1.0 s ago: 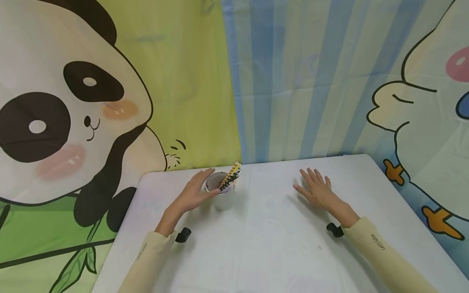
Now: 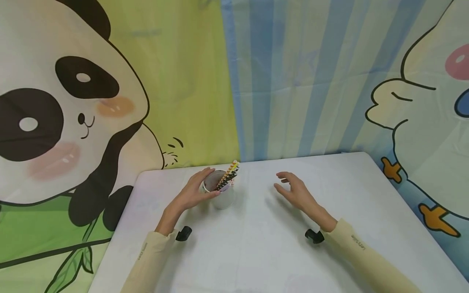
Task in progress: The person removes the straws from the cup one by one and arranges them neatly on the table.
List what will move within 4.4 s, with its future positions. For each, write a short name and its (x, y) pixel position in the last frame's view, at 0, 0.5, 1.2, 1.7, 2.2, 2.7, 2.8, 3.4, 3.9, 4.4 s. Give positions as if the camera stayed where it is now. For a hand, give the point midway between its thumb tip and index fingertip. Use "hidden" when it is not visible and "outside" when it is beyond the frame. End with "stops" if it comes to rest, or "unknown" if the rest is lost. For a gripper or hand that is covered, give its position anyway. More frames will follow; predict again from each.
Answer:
right hand: (275, 181) (269, 183) (258, 187) (251, 188) (243, 187) (235, 187) (233, 187) (228, 185) stops

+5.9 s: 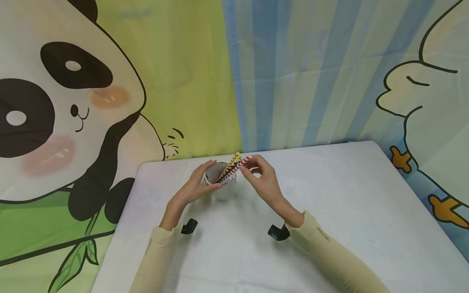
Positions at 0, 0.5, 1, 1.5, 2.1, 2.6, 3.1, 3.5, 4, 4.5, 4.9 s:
red-and-white striped straw: (234, 170) (244, 161) (254, 153) (265, 165) (272, 169) (281, 172) (281, 176) stops
right hand: (239, 166) (247, 160) (252, 157) (254, 166) (257, 170) (263, 173) (265, 178) stops

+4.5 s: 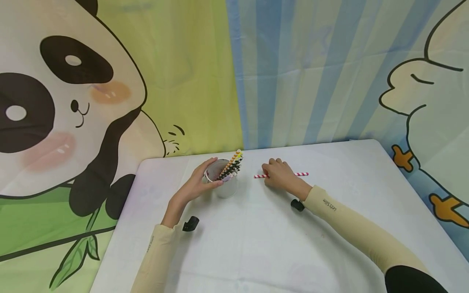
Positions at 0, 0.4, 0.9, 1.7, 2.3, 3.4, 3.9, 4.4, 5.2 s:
right hand: (266, 177) (266, 177) (262, 174) (255, 164) (249, 169) (227, 181) (226, 180) (226, 180) (234, 173)

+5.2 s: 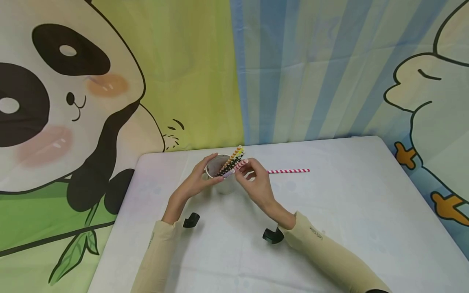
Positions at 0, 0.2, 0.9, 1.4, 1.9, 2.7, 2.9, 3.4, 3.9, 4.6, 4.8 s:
red-and-white striped straw: (234, 169) (236, 167) (244, 161) (251, 160) (253, 162) (268, 175) (272, 177) (282, 178) stops
right hand: (236, 170) (238, 168) (246, 161) (250, 159) (251, 164) (262, 177) (263, 178) (265, 177) (266, 176) stops

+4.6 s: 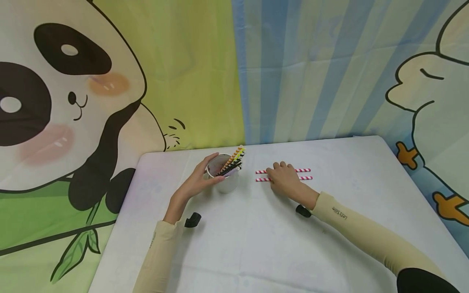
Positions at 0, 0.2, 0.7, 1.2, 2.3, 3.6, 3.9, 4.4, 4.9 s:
right hand: (270, 177) (270, 177) (271, 177) (267, 177) (244, 180) (231, 174) stops

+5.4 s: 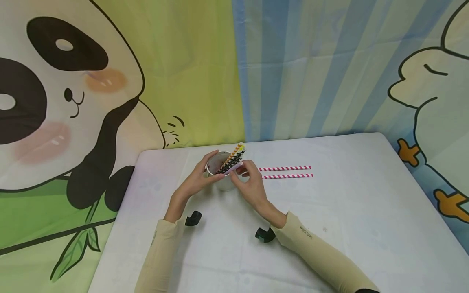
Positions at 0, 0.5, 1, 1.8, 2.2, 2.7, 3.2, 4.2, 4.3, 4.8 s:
plain lavender straw: (232, 168) (235, 167) (239, 164) (253, 161) (262, 161) (267, 163) (269, 169) (288, 185) stops
right hand: (230, 172) (236, 168) (241, 164) (256, 161) (265, 161) (268, 164) (268, 172) (271, 182) stops

